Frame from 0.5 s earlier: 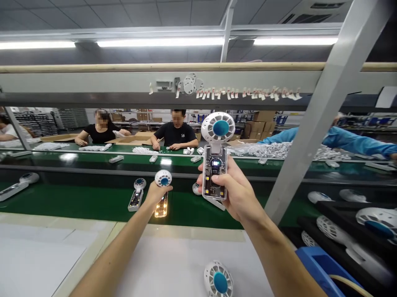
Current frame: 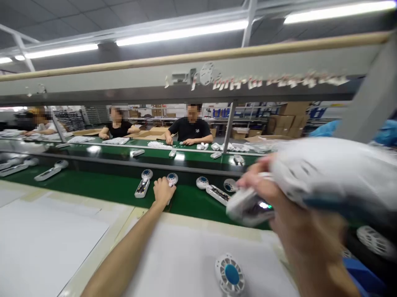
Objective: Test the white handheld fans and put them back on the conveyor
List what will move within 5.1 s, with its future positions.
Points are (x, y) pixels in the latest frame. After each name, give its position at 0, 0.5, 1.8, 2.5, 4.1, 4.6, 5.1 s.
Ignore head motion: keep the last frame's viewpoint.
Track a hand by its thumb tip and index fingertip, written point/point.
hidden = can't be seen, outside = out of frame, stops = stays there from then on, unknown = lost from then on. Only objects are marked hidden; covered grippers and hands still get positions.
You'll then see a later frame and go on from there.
white handheld fan: (170, 186) (151, 193) (132, 188) stops
white handheld fan: (239, 161) (244, 171) (127, 188) stops
white handheld fan: (213, 191) (213, 191) (173, 179) (181, 157) (180, 159) (181, 162) (156, 173)
white handheld fan: (231, 186) (231, 186) (209, 189) (235, 151) (221, 160) (222, 160) (247, 164)
left hand: (174, 185)/(169, 181) (176, 182)/(172, 179) (177, 172)/(178, 174) (193, 174)/(183, 151) (193, 176)/(185, 154) (196, 172)/(187, 156) (172, 160)/(166, 164)

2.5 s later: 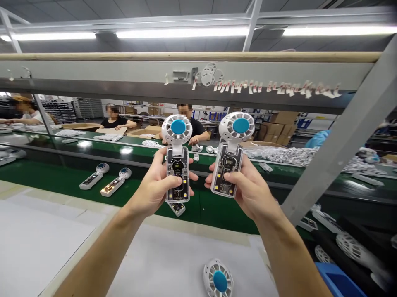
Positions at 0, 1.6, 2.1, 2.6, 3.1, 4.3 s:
white handheld fan: (177, 158) (176, 160) (176, 164) (148, 173) (162, 175) (147, 189)
white handheld fan: (231, 155) (217, 163) (217, 163) (242, 169) (266, 175) (214, 199)
white handheld fan: hidden hidden hidden (210, 199) (210, 199) (194, 193)
white handheld fan: hidden hidden hidden hidden (252, 218) (231, 199)
left hand: (187, 176)/(178, 151) (188, 178)/(180, 154) (191, 175)/(182, 157) (166, 160)/(160, 164) (178, 170)/(171, 169) (196, 190)/(189, 189)
right hand: (221, 171)/(224, 153) (210, 181)/(211, 155) (209, 180)/(211, 154) unknown

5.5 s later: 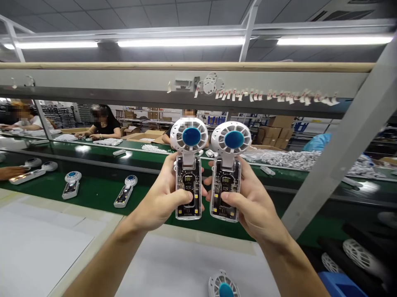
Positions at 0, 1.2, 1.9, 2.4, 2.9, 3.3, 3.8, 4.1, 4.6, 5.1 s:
white handheld fan: (189, 168) (183, 173) (177, 175) (109, 171) (176, 182) (180, 196) (173, 192) (172, 201) stops
white handheld fan: (228, 171) (223, 171) (220, 174) (242, 180) (270, 187) (218, 196) (204, 204) stops
left hand: (196, 193)/(190, 156) (200, 188)/(192, 157) (198, 186)/(191, 156) (141, 160)/(137, 163) (180, 171)/(172, 170) (183, 190)/(175, 180) (170, 192)/(166, 188) (179, 200)/(182, 198) (201, 222)/(205, 225) (202, 223)/(205, 227)

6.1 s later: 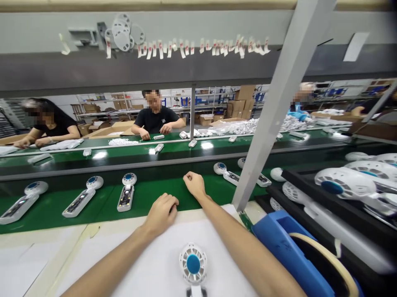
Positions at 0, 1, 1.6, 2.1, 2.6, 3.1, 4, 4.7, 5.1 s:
white handheld fan: (227, 173) (199, 175) (143, 191) (140, 193) (39, 181) (0, 170) (32, 163) (30, 164) (41, 167)
white handheld fan: (256, 174) (256, 174) (256, 174) (209, 176) (167, 157) (134, 153) (126, 152) (120, 156) (127, 158)
left hand: (173, 203)/(177, 206) (173, 205)/(177, 207) (171, 193)/(165, 190) (168, 198)/(164, 186) (151, 182)/(149, 160) (139, 175)/(133, 151) (128, 176)/(123, 147) (125, 175)/(122, 148) (125, 176)/(122, 149)
right hand: (182, 175)/(185, 179) (203, 176)/(208, 175) (180, 173)/(185, 174) (207, 177)/(213, 176) (181, 158)/(178, 153) (164, 166)/(164, 143) (158, 171)/(164, 139) (158, 174)/(155, 144) (155, 174)/(161, 142)

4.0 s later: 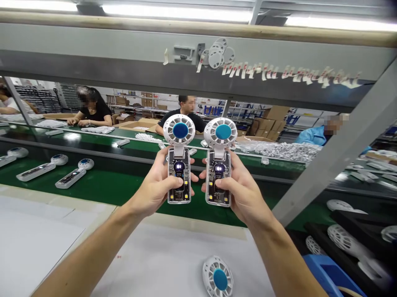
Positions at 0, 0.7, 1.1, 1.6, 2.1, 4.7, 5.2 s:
white handheld fan: (179, 159) (176, 159) (176, 160) (149, 166) (123, 156) (94, 181) (94, 181)
white handheld fan: hidden hidden (191, 198) (191, 198) (191, 198) (155, 148) (157, 147)
left hand: (188, 178)/(178, 149) (188, 177)/(179, 150) (188, 177)/(178, 151) (172, 162)/(164, 166) (152, 151)/(145, 153) (157, 154)/(158, 152) (164, 157)/(161, 147)
right hand: (213, 180)/(214, 149) (212, 183)/(210, 153) (211, 182)/(211, 151) (227, 176)/(229, 175) unknown

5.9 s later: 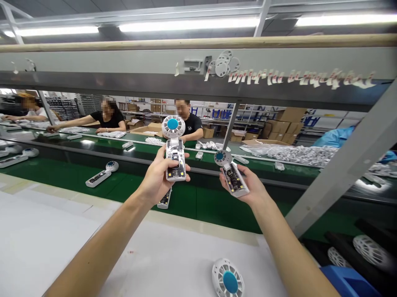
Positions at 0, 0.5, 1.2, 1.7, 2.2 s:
white handheld fan: (175, 148) (181, 152) (187, 157) (191, 159) (191, 158)
left hand: (179, 161)/(178, 144) (185, 165)/(180, 145) (196, 173)/(183, 149) (200, 179)/(187, 147) (198, 178)/(187, 147)
right hand: (233, 167)/(223, 166) (227, 170)/(217, 166) (221, 181)/(218, 154) (219, 184)/(219, 152) (220, 182)/(219, 151)

